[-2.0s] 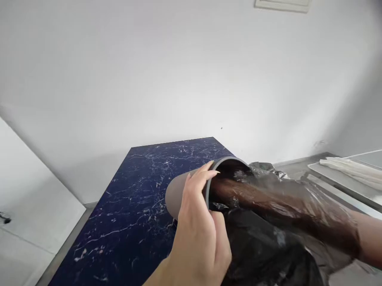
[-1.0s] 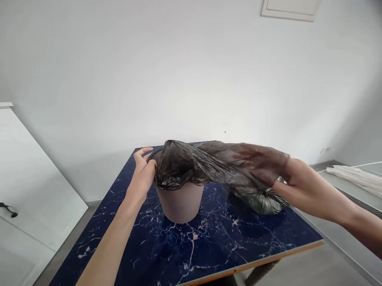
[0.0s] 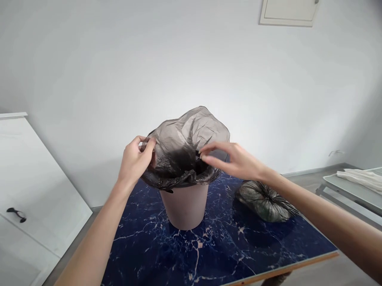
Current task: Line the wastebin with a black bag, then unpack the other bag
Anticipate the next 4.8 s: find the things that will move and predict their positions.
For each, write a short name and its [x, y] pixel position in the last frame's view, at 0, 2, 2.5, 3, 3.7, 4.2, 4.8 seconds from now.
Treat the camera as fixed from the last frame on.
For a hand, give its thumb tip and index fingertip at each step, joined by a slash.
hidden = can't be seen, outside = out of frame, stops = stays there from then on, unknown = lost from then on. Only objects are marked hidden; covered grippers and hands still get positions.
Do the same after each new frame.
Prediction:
grey plastic wastebin: [184, 197] [184, 197] [184, 197] [185, 198] [226, 161] stops
empty black bin liner: [185, 151] [183, 177] [184, 178] [181, 174] [226, 144] [229, 147] [229, 147]
right hand: [204, 161]/[200, 154] [197, 155]/[189, 149] [216, 157]/[204, 155] [184, 188]/[187, 180] [223, 153]/[226, 143] [201, 222]/[197, 201] [205, 222]/[203, 205]

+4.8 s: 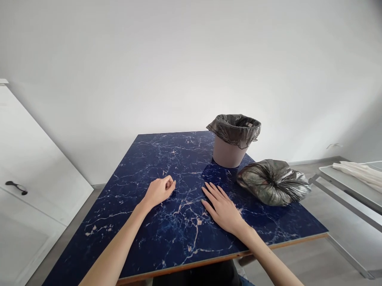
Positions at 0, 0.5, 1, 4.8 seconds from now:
filled black trash bag: [273, 183] [273, 183] [273, 183] [240, 179]
left hand: [176, 182]/[170, 189] [177, 188]/[175, 182] [179, 196]/[176, 206] [169, 215]/[166, 225]
right hand: [203, 202]/[201, 187] [203, 203]/[201, 188] [205, 203]/[203, 188] [227, 206]/[228, 203]

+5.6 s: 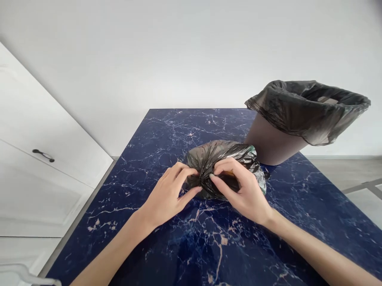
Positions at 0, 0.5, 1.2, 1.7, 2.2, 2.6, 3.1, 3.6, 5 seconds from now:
filled black trash bag: [224, 167] [226, 166] [219, 173] [215, 178] [210, 171] [205, 166] [193, 162] [197, 151] [211, 149]
left hand: [198, 186]/[197, 176] [192, 172]/[192, 174] [194, 189]/[194, 193] [196, 194]/[195, 179] [171, 167]/[183, 160] [222, 217]/[218, 193] [188, 174]/[189, 176] [180, 123]/[178, 126] [204, 115]/[194, 124]
right hand: [213, 177]/[216, 178] [213, 185]/[217, 177] [220, 185]/[222, 187] [234, 177]/[232, 173] [247, 149]/[237, 152] [238, 152]/[228, 157] [233, 159]/[225, 155] [222, 166]/[220, 157] [230, 129]/[216, 114]

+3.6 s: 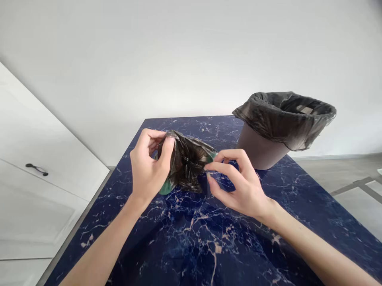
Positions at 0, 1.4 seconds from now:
filled black trash bag: [186, 163] [195, 163]
left hand: [170, 138]/[168, 141] [187, 135]/[178, 142]
right hand: [211, 176]/[207, 168] [213, 144]/[203, 129]

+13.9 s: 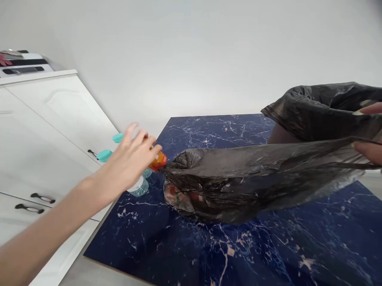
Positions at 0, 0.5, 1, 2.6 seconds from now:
filled black trash bag: hidden hidden [234, 194] [223, 203]
orange soda can: [157, 160] [160, 170] [155, 168] [155, 168]
left hand: [143, 159]/[157, 152] [153, 166]/[162, 161] [151, 169]/[167, 158] [152, 203]/[157, 212]

